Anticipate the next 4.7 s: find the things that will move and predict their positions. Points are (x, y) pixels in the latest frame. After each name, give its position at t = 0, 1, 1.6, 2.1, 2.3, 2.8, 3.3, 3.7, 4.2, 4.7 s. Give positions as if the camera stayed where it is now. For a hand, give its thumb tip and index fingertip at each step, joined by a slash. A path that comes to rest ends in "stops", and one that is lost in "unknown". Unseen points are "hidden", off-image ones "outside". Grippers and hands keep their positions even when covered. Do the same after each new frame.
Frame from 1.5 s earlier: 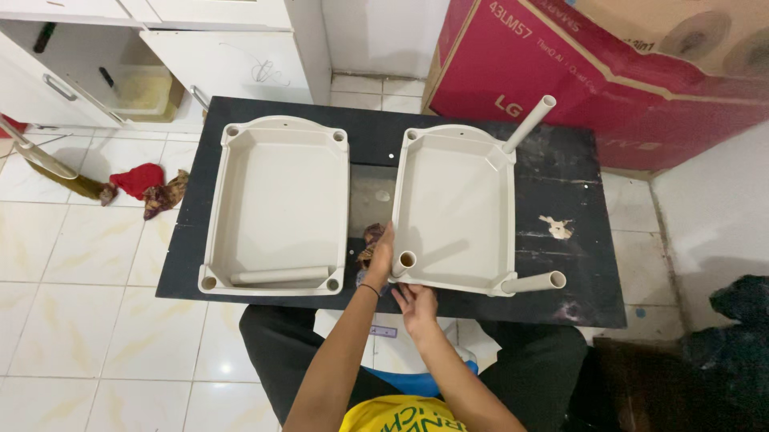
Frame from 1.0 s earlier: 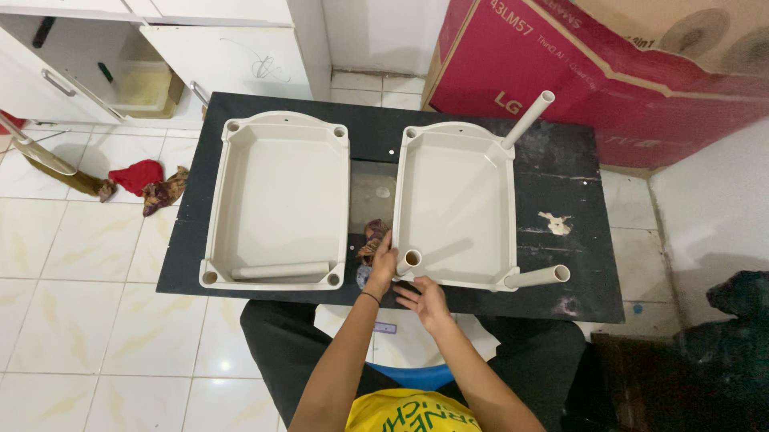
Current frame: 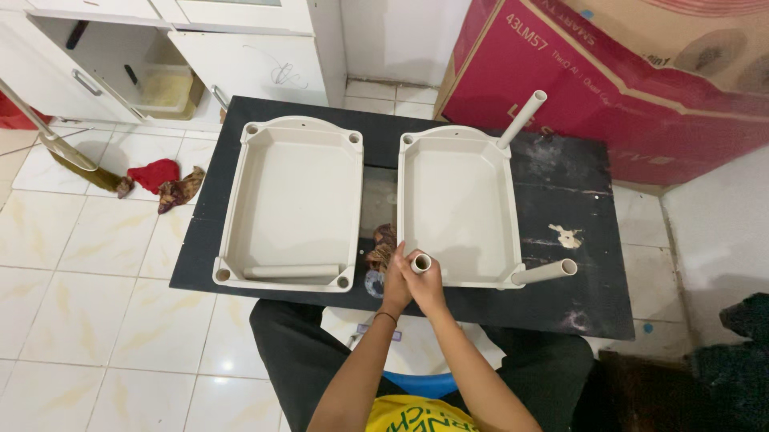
beige plastic tube: (417, 266) (414, 268) (415, 266) (415, 262) (419, 265) (413, 262) (421, 260) (446, 256) (402, 253) (355, 256)
left hand: (423, 267)/(403, 239) (421, 268)/(412, 259) (418, 264)/(411, 251) (423, 268)/(419, 254) (421, 264)/(415, 251) (424, 271)/(419, 256) (424, 275)/(412, 266) (417, 289)/(413, 260) (365, 253)/(361, 245) (318, 250)/(310, 247)
right hand: (398, 258)/(405, 270) (393, 268)/(409, 279) (403, 251)/(404, 269) (395, 252)/(404, 267) (407, 250)/(406, 267) (390, 261)/(405, 274) (403, 248)/(413, 262) (443, 233)/(451, 248) (456, 241)/(452, 231) (394, 259)/(393, 255)

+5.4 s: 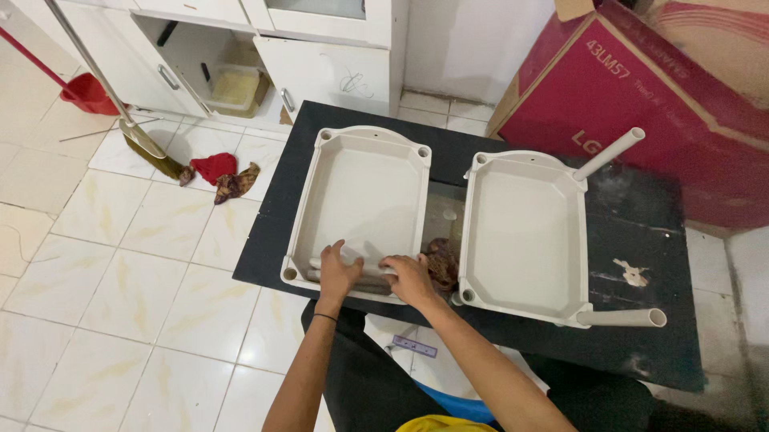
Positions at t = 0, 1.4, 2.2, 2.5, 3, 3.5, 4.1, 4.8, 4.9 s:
beige plastic rack tray: (524, 238) (527, 236) (528, 232) (531, 235) (545, 248) (546, 248) (537, 247) (548, 253) (547, 254)
left hand: (360, 259)/(341, 241) (458, 285)/(461, 270) (490, 314)/(488, 298) (466, 297)/(474, 294) (455, 274)/(458, 247) (514, 341)/(485, 292) (539, 345)/(480, 294) (469, 299)/(454, 244) (466, 295)/(454, 242)
right hand: (385, 276)/(380, 268) (497, 293)/(503, 268) (513, 311)/(523, 305) (517, 314)/(515, 302) (479, 329)/(483, 291) (595, 276)/(597, 252) (527, 331)/(525, 314) (486, 320)/(492, 294) (482, 320)/(489, 291)

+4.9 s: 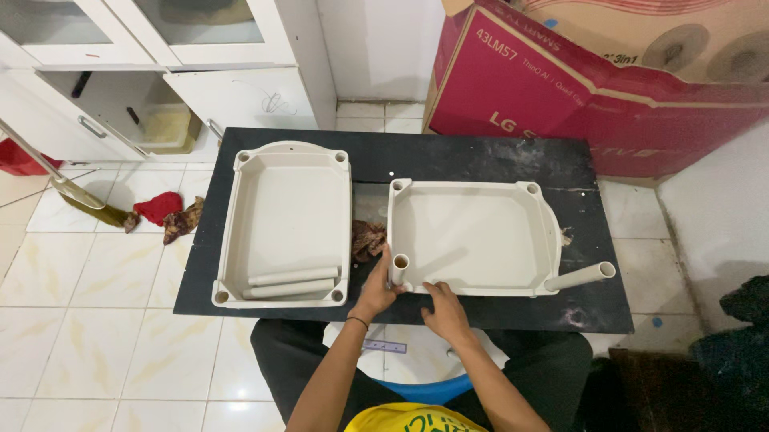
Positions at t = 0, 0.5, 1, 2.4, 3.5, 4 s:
beige plastic tube: (399, 270) (399, 270) (402, 271) (430, 263) (380, 271) (318, 263)
left hand: (406, 290)/(384, 241) (417, 291)/(383, 258) (416, 280)/(404, 267) (418, 286)/(395, 270) (342, 271)/(340, 267) (294, 270)/(278, 268)
right hand: (423, 311)/(426, 283) (417, 307)/(424, 281) (379, 270)/(394, 280) (423, 246)/(432, 258) (411, 272)/(409, 266) (341, 267)/(335, 257)

